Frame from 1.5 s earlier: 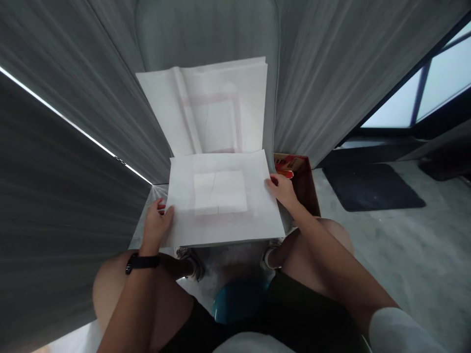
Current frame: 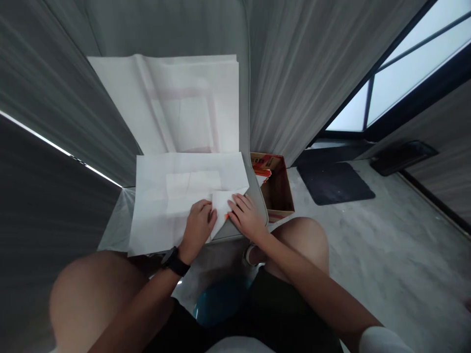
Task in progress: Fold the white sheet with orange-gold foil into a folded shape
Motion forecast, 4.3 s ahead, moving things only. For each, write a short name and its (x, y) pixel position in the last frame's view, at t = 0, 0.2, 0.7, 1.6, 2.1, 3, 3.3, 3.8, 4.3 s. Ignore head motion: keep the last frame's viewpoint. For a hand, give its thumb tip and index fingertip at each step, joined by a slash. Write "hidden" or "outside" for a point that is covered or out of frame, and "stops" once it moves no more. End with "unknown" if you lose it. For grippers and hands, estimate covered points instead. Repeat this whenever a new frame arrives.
left hand: (214, 210)/(215, 211) (215, 211)/(215, 198) (226, 227)/(225, 207) (226, 230)/(224, 204) (220, 222)/(225, 203) stops
right hand: (229, 213)/(227, 203) (229, 212)/(228, 201) (230, 210)/(229, 197) (229, 209)/(227, 191) (228, 208)/(227, 191) (241, 193)/(243, 181) (247, 186)/(254, 175) (235, 209)/(231, 198) (233, 215)/(228, 201)

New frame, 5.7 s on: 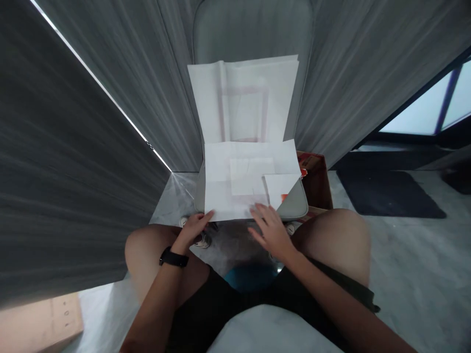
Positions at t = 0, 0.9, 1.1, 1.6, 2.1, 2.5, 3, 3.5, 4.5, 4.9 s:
left hand: (215, 209)/(207, 223) (231, 200)/(233, 193) (231, 201)/(233, 192) (231, 201)/(233, 189) (231, 200)/(226, 186) (228, 198)/(215, 181) (230, 198)/(210, 181) (220, 203)/(211, 186) (218, 198)/(219, 185) (215, 203)/(215, 197)
right hand: (251, 226)/(249, 209) (245, 200)/(244, 203) (244, 198)/(245, 192) (235, 204)/(233, 193) (240, 204)/(234, 192) (240, 204)/(234, 191) (239, 201)/(234, 194) (221, 203)/(217, 192) (247, 232)/(241, 213) (280, 211)/(276, 197)

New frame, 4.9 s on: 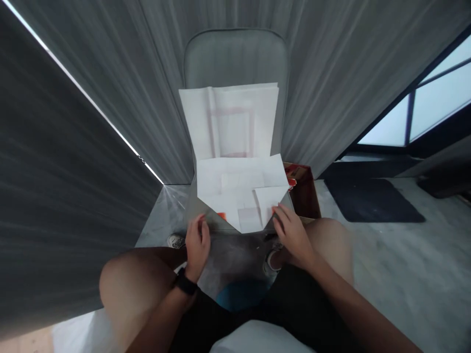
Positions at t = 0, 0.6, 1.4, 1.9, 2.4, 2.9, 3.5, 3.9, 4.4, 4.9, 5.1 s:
white paper sheet with orange-gold foil: (242, 189) (247, 188) (232, 204) (228, 219) (243, 240) (261, 206) (260, 205) (257, 199) (262, 194) stops
left hand: (207, 218)/(208, 211) (248, 223)/(247, 234) unknown
right hand: (271, 224)/(267, 210) (273, 212)/(269, 204) (284, 226)/(285, 223) (280, 230)/(274, 238) (276, 261)/(275, 264) (264, 230)/(267, 239) (244, 258)/(242, 237) (246, 227)/(244, 229) (251, 202)/(255, 211) (249, 231)/(246, 217) (244, 235)/(243, 219)

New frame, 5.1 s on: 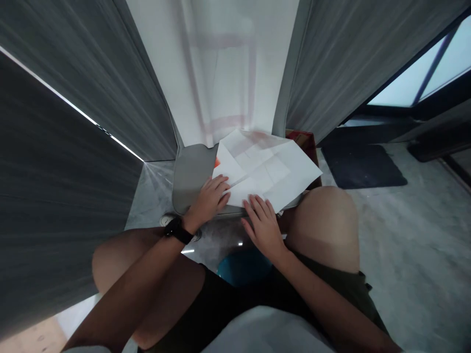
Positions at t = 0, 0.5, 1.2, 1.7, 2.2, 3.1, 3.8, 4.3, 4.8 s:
left hand: (229, 193)/(231, 189) (229, 200)/(232, 187) (231, 207)/(234, 192) (230, 206)/(234, 192) (223, 217)/(225, 198) (228, 223)/(226, 205) (228, 225)/(226, 205) (225, 226)/(221, 205) (224, 226)/(223, 204)
right hand: (244, 219)/(241, 201) (243, 212)/(242, 197) (246, 207)/(241, 199) (242, 206)/(238, 194) stops

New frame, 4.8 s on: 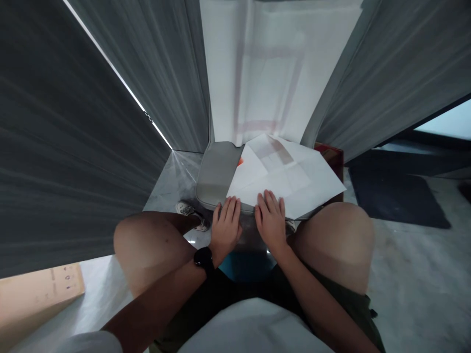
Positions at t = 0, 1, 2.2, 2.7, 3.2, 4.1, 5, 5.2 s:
white paper sheet with orange-gold foil: (285, 176) (284, 177) (286, 180) (268, 190) (248, 193) (240, 182) (234, 181) (233, 181)
left hand: (238, 221)/(240, 201) (236, 221)/(241, 200) (290, 216)/(286, 224) (252, 217)/(243, 226) (215, 210)/(219, 210) (261, 236)/(261, 249) (266, 217)/(273, 199) (270, 223)/(278, 203)
right hand: (257, 207)/(256, 195) (255, 223)/(258, 203) unknown

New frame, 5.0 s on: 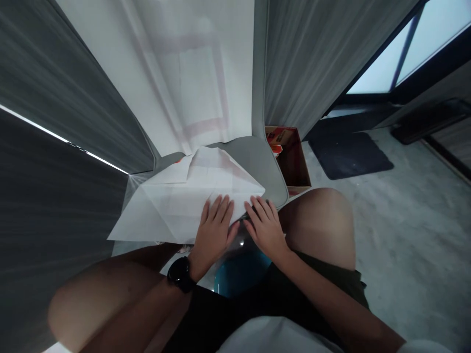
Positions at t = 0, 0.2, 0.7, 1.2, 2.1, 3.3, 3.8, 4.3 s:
white paper sheet with orange-gold foil: (191, 196) (191, 196) (189, 194) (190, 194) (193, 192) (192, 193) (195, 192) (200, 191)
left hand: (236, 223)/(237, 202) (241, 228)/(242, 205) (239, 224)/(239, 201) (239, 223)/(237, 201) (238, 222)/(236, 202) (238, 224)/(236, 201) (242, 220)/(236, 200) (263, 223)/(263, 198)
right hand: (246, 220)/(242, 202) (245, 219)/(242, 200) (243, 216)/(241, 197) (243, 214)/(241, 194) (242, 213)/(240, 194) (254, 192)/(258, 192) (265, 186)/(268, 189) (264, 186)/(265, 187)

